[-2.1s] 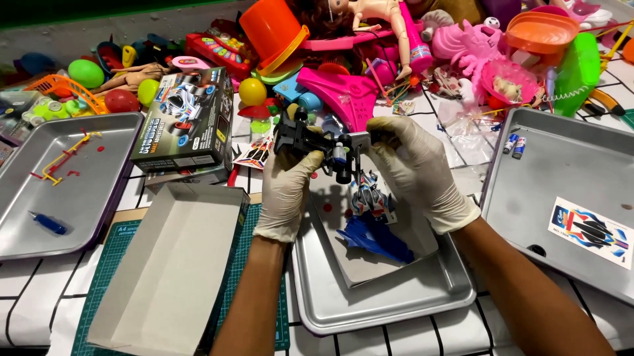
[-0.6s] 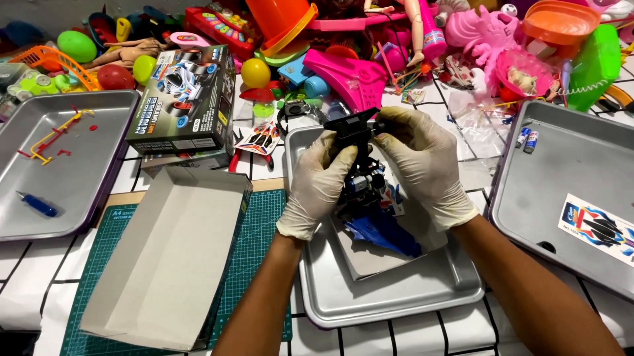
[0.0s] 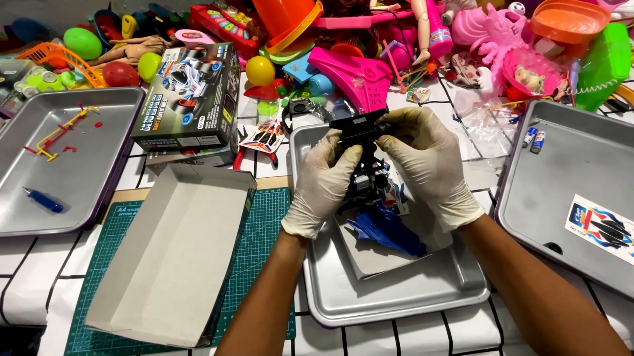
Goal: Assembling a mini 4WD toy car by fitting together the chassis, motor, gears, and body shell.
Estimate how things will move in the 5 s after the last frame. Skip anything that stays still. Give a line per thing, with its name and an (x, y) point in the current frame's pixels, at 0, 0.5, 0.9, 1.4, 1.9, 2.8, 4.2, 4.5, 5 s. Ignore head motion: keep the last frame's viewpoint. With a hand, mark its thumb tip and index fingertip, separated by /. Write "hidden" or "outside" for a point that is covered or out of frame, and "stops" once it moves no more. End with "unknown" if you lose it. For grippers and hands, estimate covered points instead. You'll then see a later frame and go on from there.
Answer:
black mini 4WD chassis: (366, 156) (369, 155) (374, 154) (374, 155) (364, 157) (365, 161) (355, 150) (333, 139) (329, 140)
left hand: (366, 147)/(362, 126) (360, 148)/(357, 121) (372, 150)/(366, 137) (374, 145)/(371, 133) (358, 145)/(353, 123) (361, 144)/(354, 125) (346, 134)/(336, 117) (323, 128)/(313, 117) (319, 125)/(308, 115)
right hand: (371, 138)/(385, 116) (371, 136)/(381, 117) (378, 135)/(385, 121) (385, 134)/(386, 123) (377, 135)/(377, 115) (383, 144)/(384, 125) (376, 135)/(372, 111) (386, 167)/(377, 151) (390, 174)/(383, 161)

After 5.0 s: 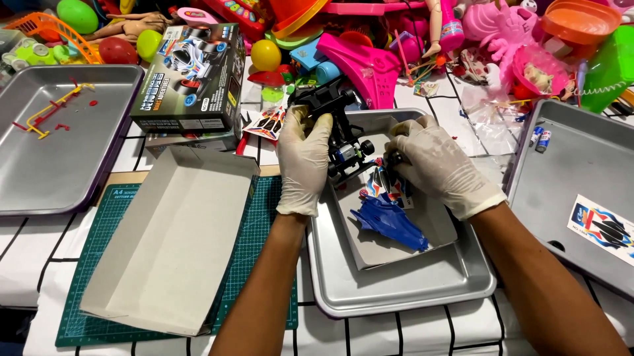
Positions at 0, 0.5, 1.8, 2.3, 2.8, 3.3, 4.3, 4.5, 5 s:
black mini 4WD chassis: (340, 129) (335, 127) (332, 128) (332, 133) (334, 130) (351, 136) (379, 137) (381, 134) (386, 138)
left hand: (331, 112)/(320, 101) (328, 114)/(314, 105) (321, 111)/(309, 105) (326, 107)/(312, 96) (328, 105)/(330, 93) (340, 115)/(340, 104) (395, 150)/(385, 100) (396, 151)/(385, 97) (402, 156)/(391, 98)
right hand: (398, 166)/(390, 153) (392, 161)/(381, 154) (392, 160)/(386, 156) (388, 164)/(384, 159) (378, 182)/(371, 164) (381, 145)/(381, 123) (385, 127)/(392, 107) (381, 130)/(394, 101) (385, 131)/(394, 108)

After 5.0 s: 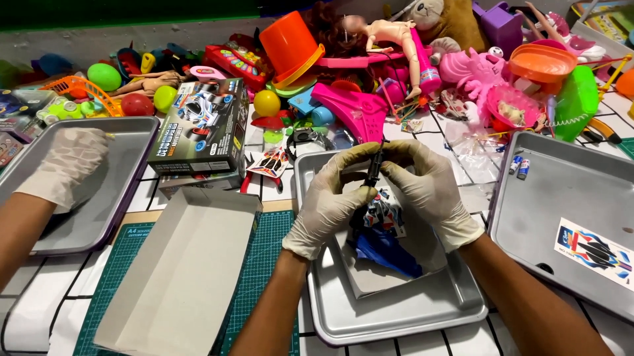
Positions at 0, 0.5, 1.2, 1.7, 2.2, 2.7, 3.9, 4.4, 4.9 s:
black mini 4WD chassis: (373, 173) (372, 174) (371, 176) (352, 182) (338, 184) (332, 174) (244, 146) (202, 186) (293, 213)
cardboard box tray with car parts: (389, 232) (389, 232) (389, 232) (389, 232) (389, 232) (389, 232) (442, 155) (391, 229) (383, 263)
left hand: (387, 189)/(375, 140) (383, 188)/(371, 146) (381, 187)/(368, 148) (367, 173)/(350, 140) (343, 163)/(341, 143) (320, 157)/(331, 143) (211, 127)/(253, 106) (168, 169)/(218, 145) (273, 181)/(296, 178)
right hand: (373, 166)/(380, 147) (368, 170)/(377, 148) (374, 164)/(379, 147) (381, 161)/(382, 141) (380, 199)/(380, 193) (385, 191)/(384, 185) (490, 117)/(476, 89) (426, 188)/(417, 161) (393, 206)/(389, 180)

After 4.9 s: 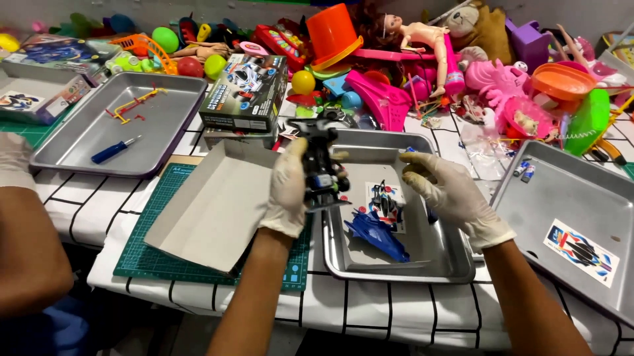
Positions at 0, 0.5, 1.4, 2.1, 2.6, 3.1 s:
black mini 4WD chassis: (320, 161) (373, 189) (396, 186) (391, 182) (370, 178) (351, 189)
left hand: (309, 129)/(326, 134) (380, 164)/(380, 158) (393, 166)/(401, 157) (385, 162)/(399, 152) (345, 169)/(354, 155) (309, 199)/(321, 173)
right hand: (403, 175)/(403, 155) (397, 180)/(397, 159) (431, 172)/(425, 157) (424, 178)/(428, 157) (404, 163)/(401, 152) (382, 173)/(368, 174)

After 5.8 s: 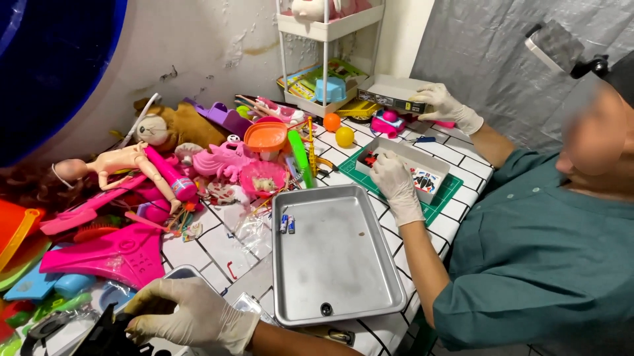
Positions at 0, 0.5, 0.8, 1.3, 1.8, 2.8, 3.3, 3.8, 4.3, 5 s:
black mini 4WD chassis: (107, 336) (108, 354) outside outside outside (122, 342) (149, 347) outside outside outside
right hand: (130, 327)/(127, 312) outside/(116, 330) outside/(107, 330) outside/(122, 327) (156, 321)/(149, 307) unknown

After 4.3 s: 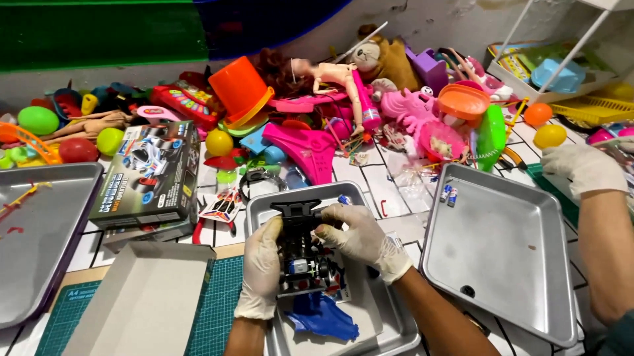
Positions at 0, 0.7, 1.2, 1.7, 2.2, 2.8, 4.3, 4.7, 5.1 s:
black mini 4WD chassis: (299, 245) (299, 249) (303, 248) (310, 245) (314, 240) (311, 261) (40, 307) outside outside
left hand: (273, 221)/(278, 212) (279, 222)/(282, 214) (285, 218)/(291, 213) (285, 220)/(297, 215) (286, 220)/(296, 210) (277, 262)/(287, 242) outside/(34, 263) outside outside
right hand: (318, 228)/(317, 221) (318, 221)/(316, 221) (321, 228)/(321, 218) (335, 216)/(328, 211) (336, 224)/(332, 212) (335, 227)/(330, 213) unknown

